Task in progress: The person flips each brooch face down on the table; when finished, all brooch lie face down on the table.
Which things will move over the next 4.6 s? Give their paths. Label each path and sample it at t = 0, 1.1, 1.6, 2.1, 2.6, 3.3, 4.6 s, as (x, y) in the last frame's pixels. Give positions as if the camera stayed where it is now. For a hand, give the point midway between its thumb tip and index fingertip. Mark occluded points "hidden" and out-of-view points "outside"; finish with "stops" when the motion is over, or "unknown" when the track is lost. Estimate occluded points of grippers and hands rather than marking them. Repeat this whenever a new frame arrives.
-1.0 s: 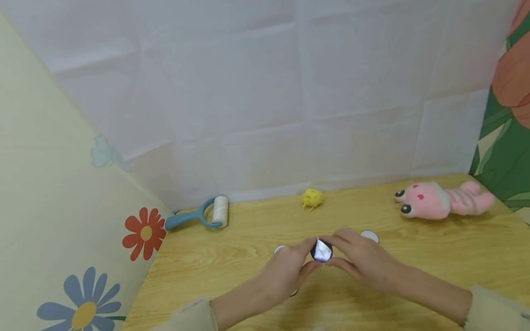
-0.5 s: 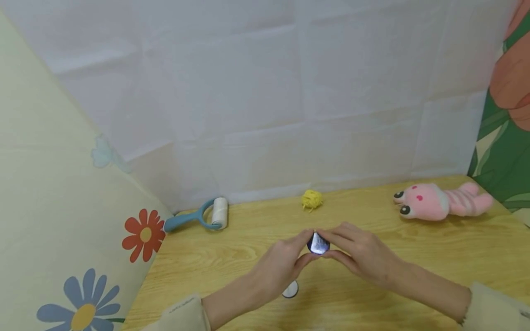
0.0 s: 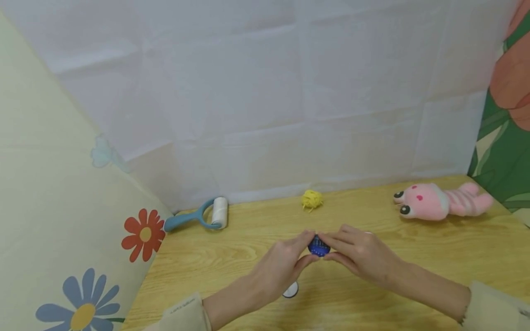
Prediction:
round blue brooch with white back: (319, 246) (322, 252) (321, 252) (322, 255) (330, 273) (329, 287) (331, 289)
left hand: (302, 246) (307, 245) (305, 251) (306, 253) (312, 269) (311, 283) (359, 280)
right hand: (304, 245) (307, 248) (304, 243) (305, 252) (312, 268) (312, 283) (375, 278)

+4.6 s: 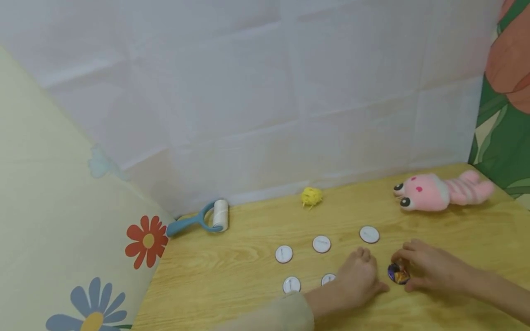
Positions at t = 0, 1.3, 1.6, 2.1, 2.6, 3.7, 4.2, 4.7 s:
round orange and purple brooch with white back: (398, 272) (384, 255) (375, 247) (374, 229) (375, 227) (375, 231) (377, 242) (382, 262)
left hand: (362, 276) (362, 256) (352, 247) (354, 231) (354, 231) (355, 232) (357, 246) (359, 267)
right hand: (377, 273) (365, 254) (360, 245) (361, 230) (361, 228) (358, 226) (364, 243) (363, 259)

